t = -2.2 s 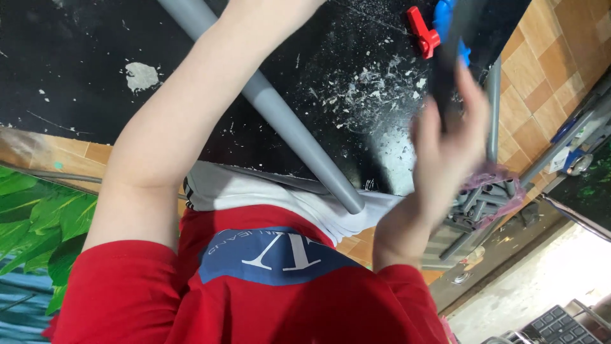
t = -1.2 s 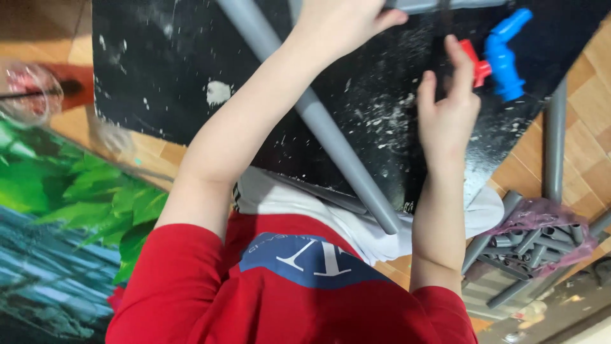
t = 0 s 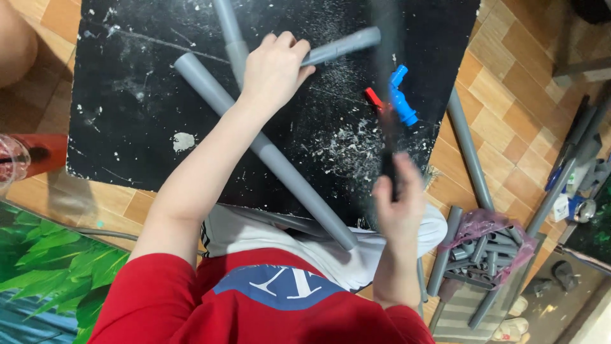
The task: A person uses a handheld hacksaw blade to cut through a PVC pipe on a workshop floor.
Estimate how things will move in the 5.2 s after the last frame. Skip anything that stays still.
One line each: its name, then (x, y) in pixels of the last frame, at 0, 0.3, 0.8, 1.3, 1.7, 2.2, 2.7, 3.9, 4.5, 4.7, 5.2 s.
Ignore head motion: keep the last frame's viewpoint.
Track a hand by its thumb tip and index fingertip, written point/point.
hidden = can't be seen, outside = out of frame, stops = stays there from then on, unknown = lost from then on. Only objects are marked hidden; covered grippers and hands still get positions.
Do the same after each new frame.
hacksaw blade with black handle: (385, 81) (466, 37) (475, 76) (484, 75) (444, 90) (390, 110) hidden (392, 105) (389, 70) (388, 63) (380, 26)
L-shaped gray PVC pipe assembly: (315, 55) (318, 61) (321, 60) (325, 58) (288, 67) (246, 76) (245, 71) (246, 57) (327, 58) (326, 65) (326, 58)
left hand: (305, 68)/(301, 52) (309, 74)/(304, 54) (309, 72)/(306, 52) (311, 68)/(309, 49) (306, 72)/(311, 51) (290, 74)/(290, 60) (280, 74)/(279, 64) (325, 67)/(315, 62) (318, 67)/(315, 52) stops
right hand: (385, 177)/(402, 153) (435, 100)/(434, 94) (435, 139)/(424, 143) (435, 140)/(428, 138) (416, 98)/(399, 105) (385, 112)/(380, 108) (388, 108)/(385, 111) (387, 104)/(383, 103) (387, 106)/(387, 104) (387, 108)/(388, 106) (386, 105)/(380, 106)

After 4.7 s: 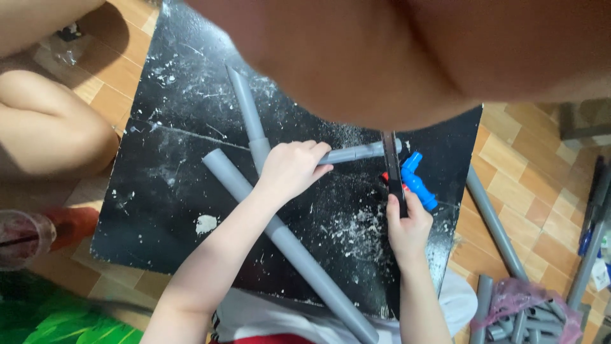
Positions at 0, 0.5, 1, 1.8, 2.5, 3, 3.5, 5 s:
hacksaw blade with black handle: (390, 153) (381, 122) (364, 123) (357, 123) (348, 125) (389, 132) (372, 130) (373, 130)
L-shaped gray PVC pipe assembly: (333, 157) (333, 150) (333, 154) (334, 151) (327, 140) (330, 146) (332, 150) (328, 151)
left hand: (325, 162)/(325, 148) (325, 159)/(323, 144) (327, 158)/(324, 145) (331, 158)/(323, 146) (328, 149)/(316, 138) (330, 154)/(321, 139) (333, 159)/(323, 144) (320, 151)/(310, 152)
right hand: (393, 193)/(393, 190) (392, 190)/(386, 190) (370, 192)/(370, 186) (361, 190)/(365, 179) (368, 197)/(363, 187) (381, 191)/(393, 189) (383, 191)/(391, 185) (380, 190)/(375, 197)

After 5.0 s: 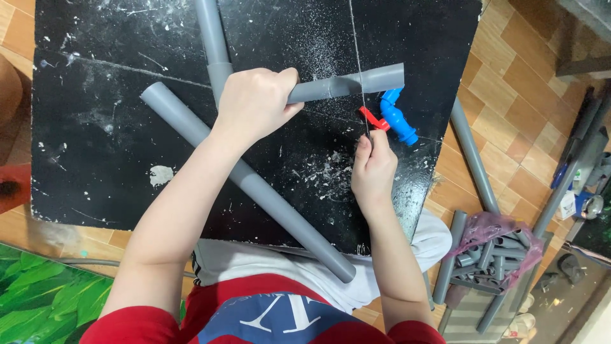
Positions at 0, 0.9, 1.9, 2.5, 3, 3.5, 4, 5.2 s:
hacksaw blade with black handle: (359, 62) (365, 59) (331, 63) (341, 63) (332, 62) (343, 61) (330, 61) (344, 63)
L-shaped gray PVC pipe assembly: (305, 92) (305, 90) (312, 90) (321, 96) (321, 93) (310, 87) (309, 87) (315, 94)
left hand: (295, 91)/(283, 93) (293, 90)/(285, 88) (319, 100)/(299, 87) (313, 108)/(311, 89) (317, 106)/(309, 85) (309, 98)/(300, 79) (306, 96)/(298, 80) (312, 103)/(303, 87)
right hand: (367, 136)/(361, 144) (375, 144)/(357, 142) (349, 143)/(345, 136) (348, 141)/(343, 140) (347, 138)/(343, 140) (354, 140)/(343, 143) (352, 141)/(343, 143) (345, 138)/(345, 121)

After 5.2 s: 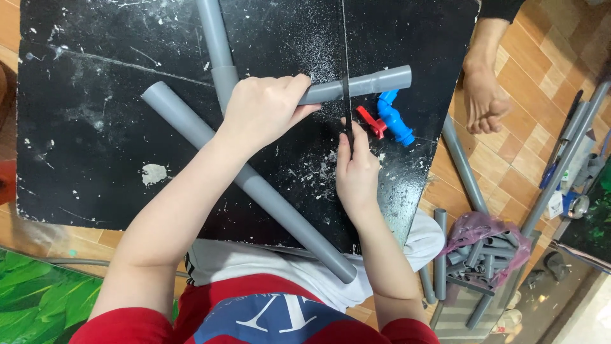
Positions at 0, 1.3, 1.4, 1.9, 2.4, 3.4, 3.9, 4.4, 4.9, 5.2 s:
hacksaw blade with black handle: (346, 62) (329, 66) (329, 66) (336, 67) (336, 71) (327, 76) (331, 77) (329, 78) (326, 79) (331, 79)
L-shaped gray PVC pipe assembly: (316, 93) (301, 68) (302, 71) (312, 86) (311, 87) (291, 67) (300, 80) (300, 81) (294, 78) (299, 86)
left hand: (312, 102)/(303, 85) (291, 80)/(287, 67) (290, 81)/(287, 65) (294, 92)/(296, 72) (296, 95)/(296, 77) (286, 81)/(282, 65) (284, 92)/(287, 76) (282, 90)/(282, 77) (274, 86)/(278, 76) (276, 84)/(278, 74)
right hand: (344, 138)/(345, 121) (341, 148)/(344, 132) (342, 147)/(344, 134) (342, 146)/(343, 135) (343, 146)/(343, 136) (340, 148)/(341, 144) stops

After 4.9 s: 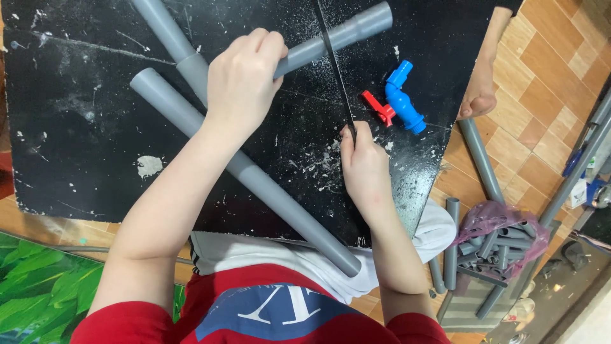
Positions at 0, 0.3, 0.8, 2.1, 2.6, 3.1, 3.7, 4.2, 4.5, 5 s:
hacksaw blade with black handle: (332, 57) (338, 57) (338, 58) (337, 61) (341, 62) (342, 64) (336, 65) (340, 65) (371, 64) (345, 65)
L-shaped gray PVC pipe assembly: (296, 57) (301, 66) (302, 65) (304, 63) (309, 74) (311, 72) (299, 57) (306, 73) (310, 72) (311, 70)
left hand: (274, 66)/(278, 55) (276, 64)/(278, 53) (279, 67)/(282, 53) (303, 72)/(284, 60) (300, 82)/(289, 68) (311, 82)/(292, 67) (300, 61)/(278, 60) (306, 83)/(283, 72) (309, 84)/(293, 55) (309, 78)/(287, 69)
right hand: (346, 135)/(349, 131) (347, 135)/(348, 131) (349, 136)/(350, 131) (348, 137)/(349, 133) (348, 135)/(350, 130) (348, 133)/(350, 128) (347, 135)/(350, 131) (347, 134)/(347, 128) (361, 133)/(350, 128) (349, 134)/(343, 130)

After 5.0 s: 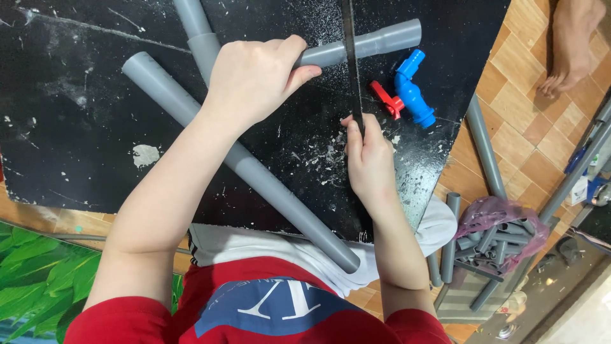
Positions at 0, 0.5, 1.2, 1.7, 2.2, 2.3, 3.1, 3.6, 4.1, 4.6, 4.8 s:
hacksaw blade with black handle: (351, 53) (345, 54) (351, 56) (354, 57) (357, 58) (357, 58) (358, 58) (368, 58) (354, 58) stops
L-shaped gray PVC pipe assembly: (315, 57) (315, 62) (318, 69) (320, 69) (323, 68) (323, 68) (326, 67) (320, 55) (320, 57) (320, 62) (322, 68)
left hand: (313, 66)/(290, 56) (314, 68)/(286, 64) (308, 78)/(297, 63) (304, 78)/(302, 58) (300, 71)/(311, 54) (300, 71)/(311, 54) (305, 71)/(308, 46) (299, 61)/(299, 45) (300, 61)/(298, 47) (302, 71)/(304, 52) (303, 77)/(307, 57)
right hand: (354, 126)/(347, 122) (350, 126)/(351, 121) (351, 124)/(354, 120) (352, 124)/(353, 122) (353, 125)/(354, 122) (354, 125)/(355, 121) (353, 124)/(354, 120) (359, 126)/(351, 123) (355, 126)/(349, 122) (358, 126)/(361, 119) (358, 126)/(360, 120)

